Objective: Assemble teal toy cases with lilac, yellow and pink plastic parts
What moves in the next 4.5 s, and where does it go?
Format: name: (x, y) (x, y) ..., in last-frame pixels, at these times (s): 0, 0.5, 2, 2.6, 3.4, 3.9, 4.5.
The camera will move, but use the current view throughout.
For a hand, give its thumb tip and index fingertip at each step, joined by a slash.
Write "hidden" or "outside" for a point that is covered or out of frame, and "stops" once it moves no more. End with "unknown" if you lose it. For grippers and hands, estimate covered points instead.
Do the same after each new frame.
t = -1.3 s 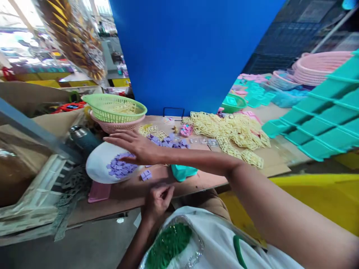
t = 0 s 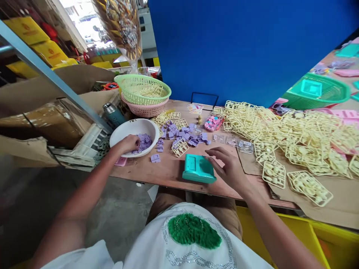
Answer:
small flat lilac plastic piece: hidden (169, 141) (196, 161) (198, 163) hidden hidden hidden
left hand: (139, 147)/(139, 145) (174, 142)/(171, 139) (197, 162)/(192, 158) (201, 178)/(196, 154) (203, 175)/(190, 155) stops
right hand: (208, 156)/(203, 153) (203, 155)/(195, 152) (199, 162)/(196, 162) (195, 166)/(205, 168) (199, 159)/(201, 161) stops

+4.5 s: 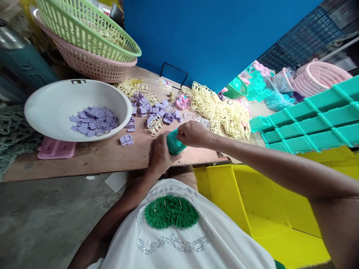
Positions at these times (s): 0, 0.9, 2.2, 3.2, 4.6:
teal toy case: (176, 142) (177, 141) (182, 145) (189, 145) (189, 145)
left hand: (180, 150)/(171, 133) (180, 151)/(172, 133) (155, 148)/(158, 133) (163, 114)/(161, 112) (199, 130)/(191, 127)
right hand: (180, 136)/(181, 137) (178, 139)/(184, 145) (184, 155)/(183, 130) (205, 147)/(201, 144) (205, 130)/(195, 113)

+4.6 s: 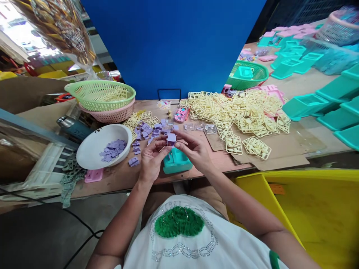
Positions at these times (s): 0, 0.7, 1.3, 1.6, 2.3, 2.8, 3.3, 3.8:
lilac plastic block part: (172, 139) (172, 151) (166, 157) (166, 157) (171, 156) (170, 154) (169, 154) hidden
left hand: (171, 147)/(169, 144) (176, 169)/(164, 146) (176, 170)/(166, 148) (170, 164)/(166, 148) (170, 159)/(173, 148) stops
right hand: (175, 146)/(170, 131) (174, 155)/(171, 147) (167, 158)/(163, 154) (168, 158)/(164, 155) (173, 160)/(165, 154) (174, 156)/(166, 152) (170, 156)/(164, 155) (168, 158)/(166, 160)

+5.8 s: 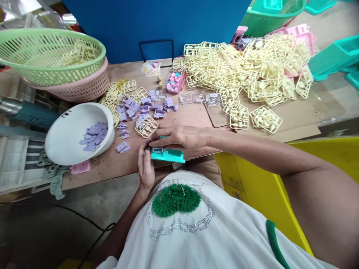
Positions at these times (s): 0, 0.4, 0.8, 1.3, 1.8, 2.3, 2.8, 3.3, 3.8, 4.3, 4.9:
teal toy case: (167, 152) (163, 150) (161, 149) (163, 151) (163, 149) (170, 143) (180, 144) stops
lilac plastic block part: (158, 149) (158, 140) (159, 140) (158, 141) (159, 139) (164, 134) (173, 139) (174, 136) (172, 139) (171, 143) (172, 142)
left hand: (145, 148)/(149, 137) (175, 159)/(149, 134) (171, 156)/(150, 134) (171, 156)/(149, 133) (171, 155)/(149, 133) (176, 155)/(153, 135) (180, 156)/(171, 129) stops
right hand: (163, 150)/(149, 149) (161, 144)/(150, 138) (160, 144)/(154, 139) (158, 141)/(158, 142) (161, 143)/(156, 135) (164, 135)/(160, 118) (171, 144)/(169, 136) (175, 143)/(173, 129) (174, 144)/(169, 132) (172, 147)/(165, 142) (171, 147)/(166, 140)

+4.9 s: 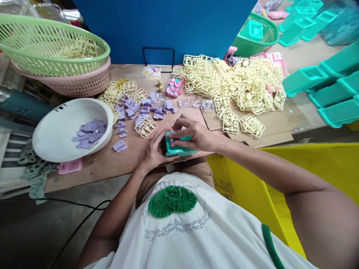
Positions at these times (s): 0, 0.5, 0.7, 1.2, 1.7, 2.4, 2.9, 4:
lilac plastic block part: (173, 141) (172, 142) (172, 142) (170, 133) (170, 130) (169, 132) hidden (169, 151)
left hand: (179, 157)/(170, 130) (175, 158)/(170, 126) (174, 157)/(169, 126) (192, 163)/(155, 128) (179, 162)/(159, 125) (178, 161)/(160, 126) (178, 161)/(160, 126) (166, 148)/(160, 130)
right hand: (173, 145)/(166, 139) (179, 149)/(166, 146) (175, 146)/(166, 147) (170, 136)/(166, 135) (172, 135)/(166, 131) (170, 134)/(168, 133) (174, 142)/(164, 132) (175, 153)/(180, 120)

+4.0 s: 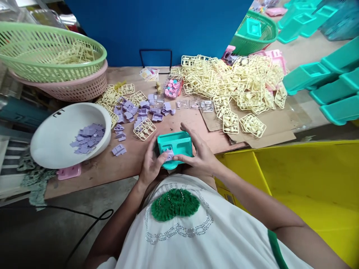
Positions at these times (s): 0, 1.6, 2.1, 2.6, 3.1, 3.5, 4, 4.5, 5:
teal toy case: (175, 149) (172, 150) (173, 148) (171, 148) (174, 143) (174, 141) (175, 140) (179, 145) (179, 145)
lilac plastic block part: (168, 155) (169, 155) (169, 152) (165, 148) (167, 139) (168, 137) (169, 134) (176, 127) (173, 126)
right hand: (174, 157)/(179, 123) (172, 158)/(175, 144) (171, 155)/(181, 135) (169, 155)/(177, 122) (169, 146)/(164, 132) (170, 141)/(163, 134) (171, 139)/(167, 132) (179, 128)/(175, 121) (176, 127)/(173, 122)

